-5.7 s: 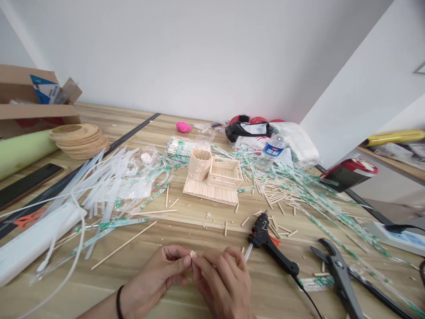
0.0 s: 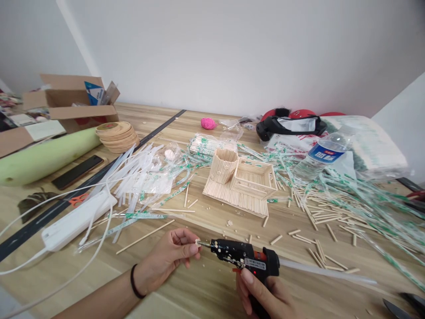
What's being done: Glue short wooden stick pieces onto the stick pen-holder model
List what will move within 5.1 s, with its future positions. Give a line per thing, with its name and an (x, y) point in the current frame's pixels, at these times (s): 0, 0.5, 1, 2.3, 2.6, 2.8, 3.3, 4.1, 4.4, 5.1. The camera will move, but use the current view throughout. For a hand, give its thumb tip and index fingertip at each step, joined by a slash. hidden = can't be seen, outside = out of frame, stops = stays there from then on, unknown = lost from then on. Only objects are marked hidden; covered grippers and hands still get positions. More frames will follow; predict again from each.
wooden stick pen-holder model: (238, 182) (238, 182) (238, 182) (237, 180) (235, 173) (231, 174) (240, 182) (234, 187) stops
black hot glue gun: hidden (250, 258) hidden (293, 260) stops
small cluster of glued stick pieces: (198, 242) (197, 241) (197, 240) (185, 223) (175, 216) (176, 217) (182, 223) (184, 227) (187, 224) (200, 214)
left hand: (201, 248)/(197, 244) (201, 245)/(196, 241) (202, 246)/(197, 241) (186, 227)/(184, 223) (178, 222)/(176, 216) (179, 223)/(177, 216) (184, 227)/(182, 221) (186, 231)/(185, 227) (191, 227)/(188, 223) (204, 216)/(200, 215)

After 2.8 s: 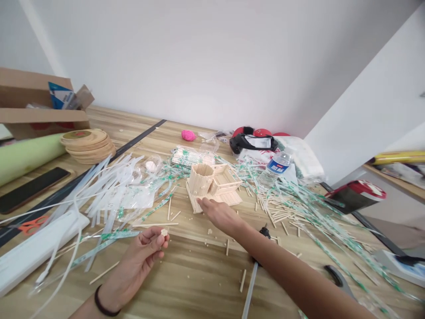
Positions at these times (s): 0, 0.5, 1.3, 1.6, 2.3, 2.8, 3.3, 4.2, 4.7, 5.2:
wooden stick pen-holder model: (212, 186) (220, 193) (215, 198) (215, 198) (215, 197) (208, 197) stops
small cluster of glued stick pieces: (164, 232) (170, 237) (172, 241) (174, 237) (186, 227) (199, 192) (201, 195) (204, 192) stops
left hand: (167, 238)/(164, 231) (172, 241)/(169, 235) (175, 245)/(173, 241) (179, 240)/(175, 237) (190, 228)/(186, 227) (202, 196)/(200, 192) (202, 198)/(202, 194) (204, 195)/(205, 192) (207, 196)/(204, 192) (205, 192)/(205, 190)
right hand: (209, 211)/(200, 204) (247, 220)/(224, 215) (241, 223)/(230, 217) (236, 226)/(228, 218) (209, 208)/(222, 175) (211, 204)/(217, 181) stops

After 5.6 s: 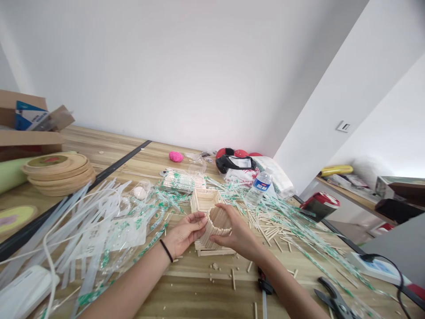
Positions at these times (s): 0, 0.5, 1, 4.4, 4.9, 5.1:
left hand: (208, 220)/(204, 215) (208, 219)/(204, 214) (209, 221)/(204, 214) (206, 240)/(195, 238) (209, 243)/(198, 238) (211, 243)/(198, 238)

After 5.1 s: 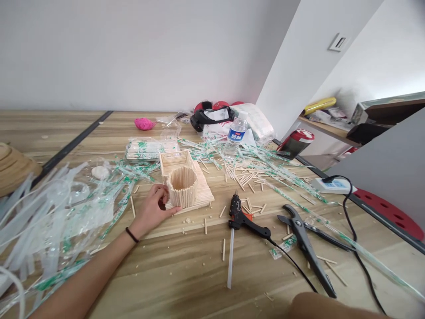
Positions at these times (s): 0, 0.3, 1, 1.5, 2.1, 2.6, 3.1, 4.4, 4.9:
left hand: (180, 205)/(165, 204) (181, 205)/(166, 203) (180, 206)/(168, 201) (165, 204)/(161, 196) (182, 221)/(181, 231) (183, 220)/(183, 221) (169, 195)/(169, 189) (172, 199)/(171, 195) (165, 196)/(165, 189)

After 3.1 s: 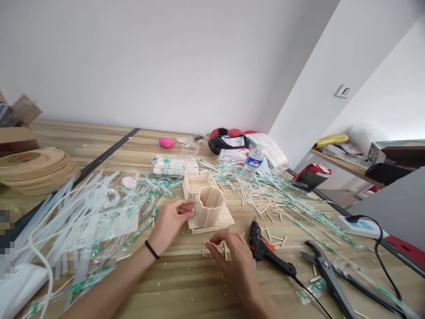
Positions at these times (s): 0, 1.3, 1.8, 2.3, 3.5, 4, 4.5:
wooden stick pen-holder model: (207, 202) (203, 197) (206, 199) (210, 203) (213, 213) stops
tiny wooden stick piece: hidden hidden hidden hidden (232, 205) (239, 212) (240, 214)
left hand: (195, 212)/(194, 206) (198, 216)/(197, 212) (189, 213)/(189, 206) (198, 217)/(194, 215) (229, 198)/(233, 208) (236, 203)/(243, 215) (238, 209)/(242, 221)
right hand: (210, 242)/(213, 244) (205, 210)/(221, 188) (202, 218)/(223, 187) (233, 224)/(229, 192) (239, 220)/(239, 215) (241, 218)/(240, 216) (240, 217)/(240, 221)

